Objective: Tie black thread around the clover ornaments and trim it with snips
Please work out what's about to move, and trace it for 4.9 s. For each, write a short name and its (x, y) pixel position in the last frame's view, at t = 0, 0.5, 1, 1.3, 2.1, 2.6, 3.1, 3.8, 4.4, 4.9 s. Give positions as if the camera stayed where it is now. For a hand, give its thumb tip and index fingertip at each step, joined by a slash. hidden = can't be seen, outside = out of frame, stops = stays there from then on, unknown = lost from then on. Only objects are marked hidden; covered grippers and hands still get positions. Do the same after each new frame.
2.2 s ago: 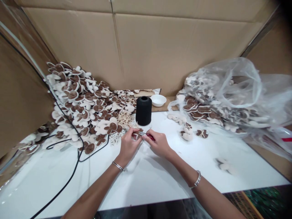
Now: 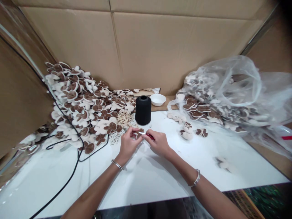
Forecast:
red thread snips: (149, 136) (157, 127) (158, 125) (161, 126) stops
brown and white clover ornament: (138, 133) (140, 132) (141, 133) (143, 133) (142, 132) (147, 128) (147, 142) (144, 138) stops
left hand: (144, 134)/(139, 132) (142, 133)/(140, 129) (142, 131)/(143, 127) (143, 132)/(143, 128) (137, 127)/(137, 126) (139, 130)/(135, 120) (143, 135)/(144, 137) (143, 141)/(143, 140) (143, 141)/(141, 141) (142, 140)/(141, 140)
right hand: (144, 135)/(148, 140) (153, 125)/(156, 129) (153, 127)/(152, 127) (145, 133)/(147, 137) (147, 131)/(144, 131) (152, 126)/(149, 127) (149, 137)/(146, 136) (149, 140)/(144, 139) (151, 137)/(146, 138) (151, 137)/(145, 137)

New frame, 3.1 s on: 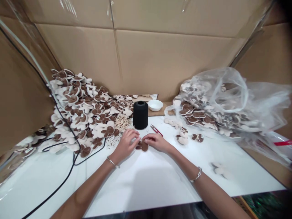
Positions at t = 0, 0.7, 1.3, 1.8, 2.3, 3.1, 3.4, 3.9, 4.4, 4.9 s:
left hand: (140, 138)/(140, 140) (140, 145)/(140, 144) (139, 145)/(138, 144) (139, 144)/(137, 144) (138, 144)/(138, 144) (140, 143)/(138, 145) (140, 142)/(140, 140) (139, 141)/(139, 139) (140, 143)/(141, 142) (140, 145)/(141, 147)
right hand: (145, 140)/(143, 140) (146, 144)/(141, 143) (148, 142)/(142, 142) (148, 141)/(142, 141) (143, 146)/(143, 144) (142, 144)/(144, 144) (142, 143)/(142, 139) (140, 144)/(141, 141) (142, 144)/(143, 143) (140, 149)/(143, 145)

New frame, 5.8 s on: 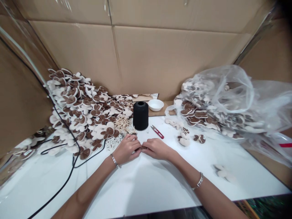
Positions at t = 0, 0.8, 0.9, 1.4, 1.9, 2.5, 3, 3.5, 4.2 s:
brown and white clover ornament: (142, 148) (141, 143) (141, 142) (143, 139) (143, 139) (143, 140) (144, 140) (143, 141) (149, 134)
black thread spool: (141, 116) (141, 116) (141, 116) (141, 116) (142, 116) (144, 113) (147, 115) (145, 114) (145, 114)
left hand: (140, 148)/(142, 149) (139, 146)/(140, 140) (138, 145)/(139, 140) (133, 132)/(132, 137) (143, 110)/(145, 99) (155, 103)/(144, 97) (158, 103)/(144, 96) (139, 122)/(134, 113) (134, 136)/(135, 137)
right hand: (143, 151)/(145, 149) (144, 147)/(146, 149) (145, 146)/(146, 149) (146, 143)/(148, 147) (146, 143)/(148, 147) (146, 144)/(149, 148) (146, 144)/(150, 148) (146, 144)/(150, 149) (151, 135)/(150, 140)

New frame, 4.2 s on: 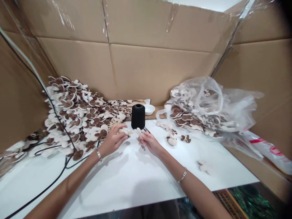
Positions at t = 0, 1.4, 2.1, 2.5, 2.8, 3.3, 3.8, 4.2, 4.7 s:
brown and white clover ornament: (139, 134) (131, 126) (126, 130) (121, 129) (123, 131) (124, 132) (119, 134) stops
black thread spool: (138, 117) (138, 117) (138, 117) (131, 116) stops
left hand: (126, 136)/(126, 137) (123, 123)/(129, 129) (124, 138)/(124, 140) (117, 142)/(118, 144) (117, 142)/(118, 144) (118, 148)/(121, 149) (116, 149)/(119, 149) (115, 149)/(118, 148) (117, 135)/(119, 137)
right hand: (141, 135)/(140, 140) (133, 128)/(133, 132) (128, 132)/(128, 135) (124, 130)/(125, 132) (125, 132)/(125, 134) (126, 135)/(127, 136) (122, 136)/(124, 137) (122, 137)/(123, 136) (122, 137)/(121, 136)

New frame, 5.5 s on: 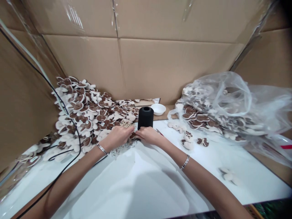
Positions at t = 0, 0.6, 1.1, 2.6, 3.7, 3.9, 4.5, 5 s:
left hand: (131, 132)/(131, 134) (130, 145)/(131, 147) (130, 133)/(132, 134) (134, 130)/(138, 131) (137, 128)/(137, 131) (136, 133)/(135, 134) (136, 134)/(137, 135) (135, 135)/(135, 136)

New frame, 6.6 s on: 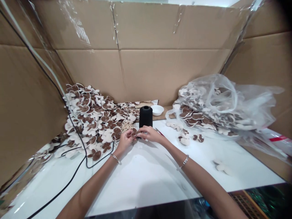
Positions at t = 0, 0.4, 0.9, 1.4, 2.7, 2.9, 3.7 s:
brown and white clover ornament: (135, 133) (138, 133) (138, 134) (138, 133) (141, 122) (141, 125) (140, 122)
left hand: (137, 135)/(136, 136) (136, 129)/(137, 132) (137, 127)/(136, 129) (138, 129)/(138, 131) (137, 127)/(141, 127) (139, 128)/(140, 129) (136, 127)/(140, 128)
right hand: (138, 134)/(137, 137) (141, 134)/(140, 134) (140, 134)/(141, 134) (139, 134)/(139, 134) (143, 123)/(144, 125) (143, 127)/(144, 127) (141, 124)/(141, 127)

